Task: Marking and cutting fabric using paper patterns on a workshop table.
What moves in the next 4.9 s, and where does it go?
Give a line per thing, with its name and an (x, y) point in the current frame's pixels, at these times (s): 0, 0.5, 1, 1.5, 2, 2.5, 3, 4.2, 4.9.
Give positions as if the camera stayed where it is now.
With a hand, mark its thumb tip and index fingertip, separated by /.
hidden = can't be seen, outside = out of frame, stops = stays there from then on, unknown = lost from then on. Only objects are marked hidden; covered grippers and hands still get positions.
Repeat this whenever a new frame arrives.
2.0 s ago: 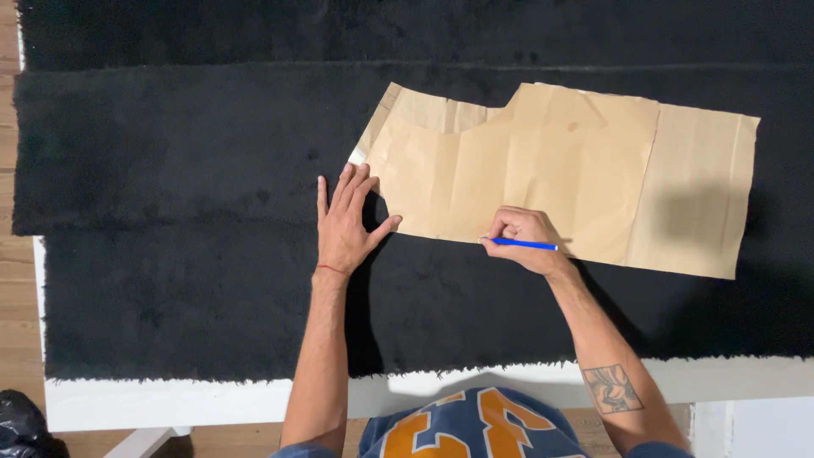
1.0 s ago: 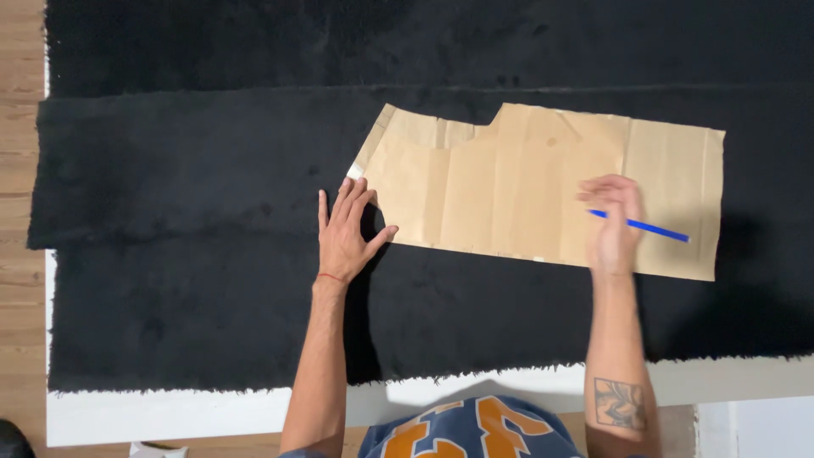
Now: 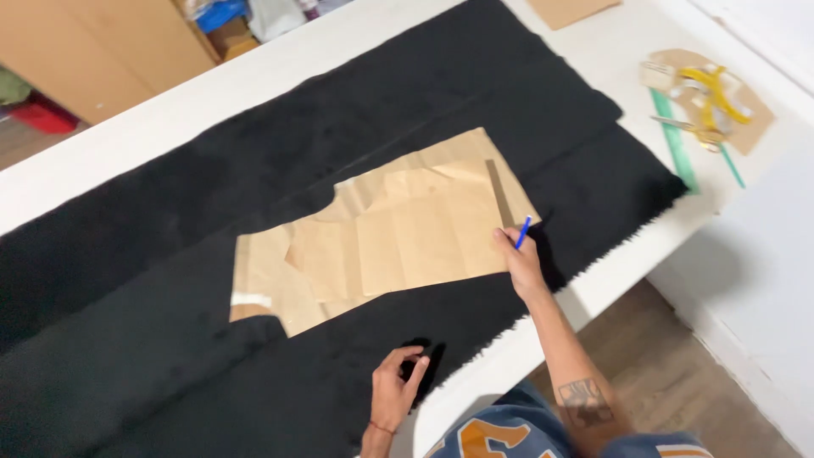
blue pen: (523, 233) (650, 308) (764, 206) (737, 200) (757, 212) (744, 244) (669, 269) (712, 274) (717, 272)
short smooth brown paper bodice pattern: (413, 235) (536, 266) (633, 194) (619, 211) (666, 257) (651, 254) (650, 242) stops
green transparent ruler: (672, 137) (672, 137) (672, 137) (714, 189) (734, 192) (723, 217) (716, 244) (704, 235) (704, 234)
left hand: (425, 356)/(418, 346) (534, 287)/(531, 282) (623, 185)/(601, 165) (637, 211)/(602, 201) (666, 282)/(603, 254) (664, 291)/(604, 272) (709, 305)/(687, 278) (710, 294)/(662, 263) (713, 293)/(663, 263)
right hand: (494, 234)/(492, 243) (619, 324)/(609, 313) (742, 209)/(752, 208) (718, 222)/(735, 218) (737, 235)/(749, 241) (741, 271)/(733, 269) (657, 279)/(658, 290) (707, 266)/(698, 247) (712, 264)/(702, 246)

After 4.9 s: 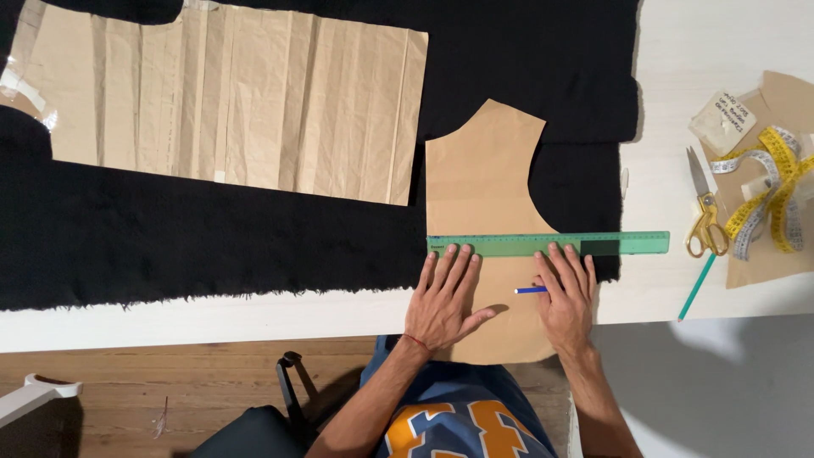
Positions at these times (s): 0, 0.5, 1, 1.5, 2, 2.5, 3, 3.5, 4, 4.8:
blue pen: (533, 290) (586, 291) (528, 240) (471, 229) (472, 230) (516, 213) (641, 278) (639, 275) (665, 265) (475, 231)
right hand: (538, 279)/(537, 256) (570, 279)/(571, 259) (497, 240)/(499, 232) (445, 235)/(453, 230) (444, 236)/(453, 231) (480, 205)/(482, 193) (601, 259)/(620, 226) (601, 257)/(617, 224) (648, 232)/(632, 223) (461, 233)/(464, 226)

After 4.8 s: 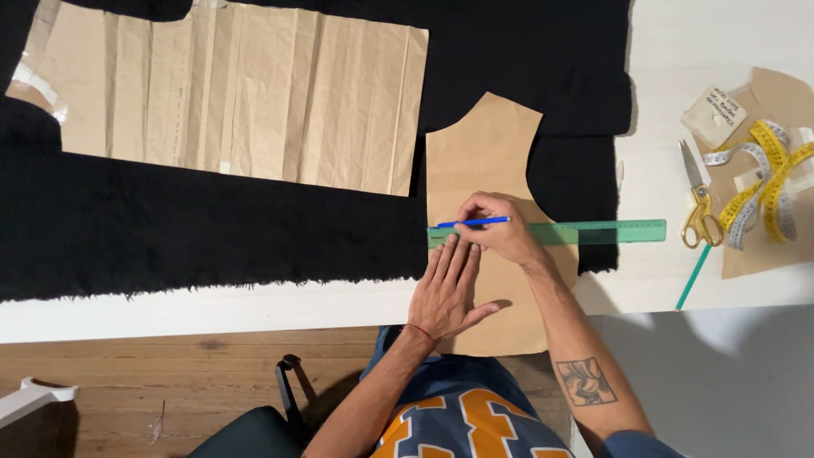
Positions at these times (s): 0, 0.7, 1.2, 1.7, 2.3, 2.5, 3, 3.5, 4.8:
blue pen: (473, 223) (690, 243) (589, 254) (777, 240) (779, 220) (728, 196) (699, 179) (596, 162) (596, 162)
short smooth brown paper bodice pattern: (486, 186) (486, 186) (486, 186) (486, 186) (486, 186) (486, 186) (486, 186) (486, 186) (108, 207)
long creased taped paper pattern: (233, 94) (233, 94) (233, 94) (233, 94) (233, 94) (233, 94) (233, 94) (233, 94) (200, 72)
green transparent ruler: (547, 234) (549, 236) (545, 239) (729, 183) (718, 189) (705, 191) (708, 176) stops
left hand: (500, 307)/(471, 246) (496, 306)/(474, 251) (465, 285)/(451, 252) (416, 270)/(396, 241) (362, 294)/(367, 292) (375, 291)/(376, 289) (422, 303)/(411, 304) (423, 210)/(407, 180) outside
right hand: (459, 227)/(463, 220) (658, 223)/(648, 217) (578, 268)/(583, 240) (732, 246)/(759, 241) (756, 240)/(783, 220) (718, 226)/(731, 199) (713, 217)/(738, 207) (531, 371)/(526, 341) (362, 127)/(369, 129)

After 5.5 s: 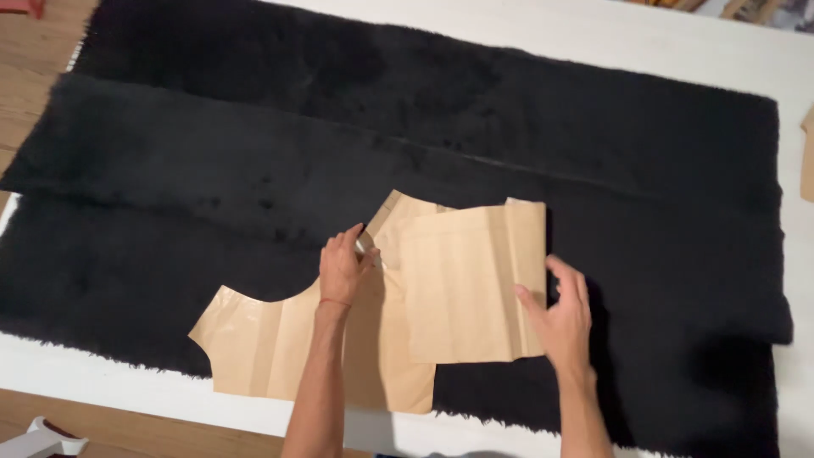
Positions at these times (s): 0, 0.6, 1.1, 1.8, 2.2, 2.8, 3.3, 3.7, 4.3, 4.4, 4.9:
short smooth brown paper bodice pattern: (286, 343) (286, 343) (286, 343) (286, 343) (286, 343) (286, 343) (286, 343) (286, 343) (389, 318) (399, 306) (381, 308)
long creased taped paper pattern: (464, 280) (577, 275) outside outside outside outside outside hidden hidden hidden hidden
green transparent ruler: outside outside outside outside outside (799, 356) outside (624, 292) (596, 285) stops
left hand: (375, 252)/(359, 225) (462, 225)/(448, 220) outside (780, 365)/(771, 344) (771, 373)/(759, 351) (741, 403)/(723, 381) (668, 456)/(656, 427) outside (244, 330)/(207, 307) (250, 322)/(213, 295) (173, 303)/(170, 303)
right hand: (519, 288)/(549, 258) (612, 296)/(603, 282) (786, 329)/(777, 305) outside outside outside outside (651, 354)/(668, 338) (496, 306)/(514, 288) (485, 300)/(506, 285) (457, 320)/(476, 311)

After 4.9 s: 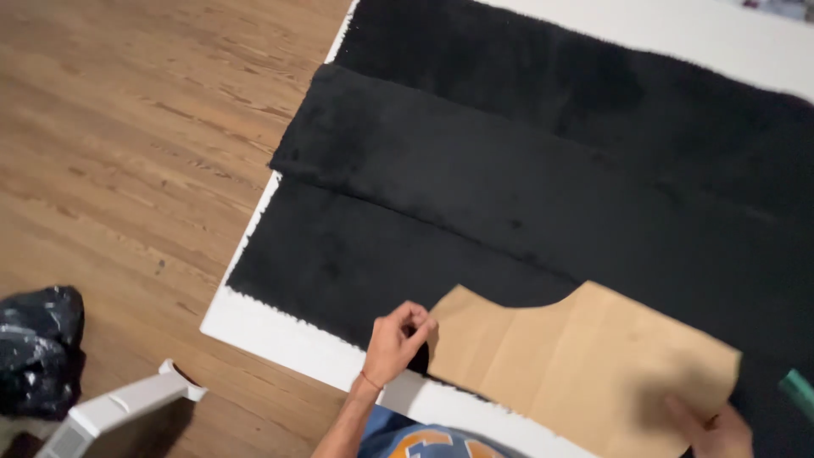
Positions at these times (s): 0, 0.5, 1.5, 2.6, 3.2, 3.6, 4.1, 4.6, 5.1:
short smooth brown paper bodice pattern: (579, 363) (520, 269) (470, 227) (457, 203) (448, 207) (448, 207) (453, 203) (463, 202) (469, 205)
left hand: (431, 326)/(424, 324) (385, 211)/(382, 213) (399, 210)/(391, 181) (432, 257)/(443, 219) (483, 237)/(484, 193) (483, 239)/(486, 191) (484, 252)/(489, 202) (446, 265)/(443, 205) (436, 257)/(426, 200)
right hand: (665, 396)/(681, 390) (617, 298)/(645, 288) (548, 229)/(585, 214) (471, 275)/(488, 226) (529, 207)/(555, 188) (538, 207)/(549, 190) (492, 215)/(519, 185) (506, 214)/(537, 185) (493, 231)/(525, 195)

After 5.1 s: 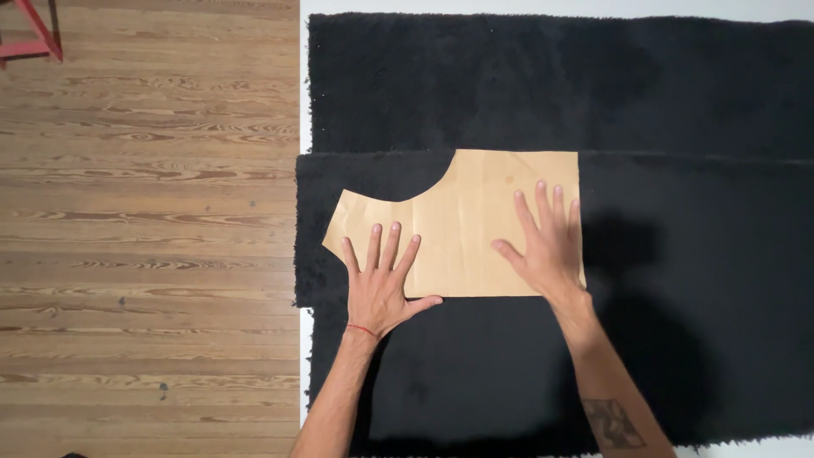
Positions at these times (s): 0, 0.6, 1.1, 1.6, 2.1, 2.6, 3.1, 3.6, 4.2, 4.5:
left hand: (445, 299)/(415, 235) (441, 335)/(408, 279) outside/(432, 434) outside outside outside outside outside outside outside
right hand: (496, 243)/(522, 196) (498, 268)/(521, 215) (449, 402)/(430, 345) outside outside outside outside outside outside outside

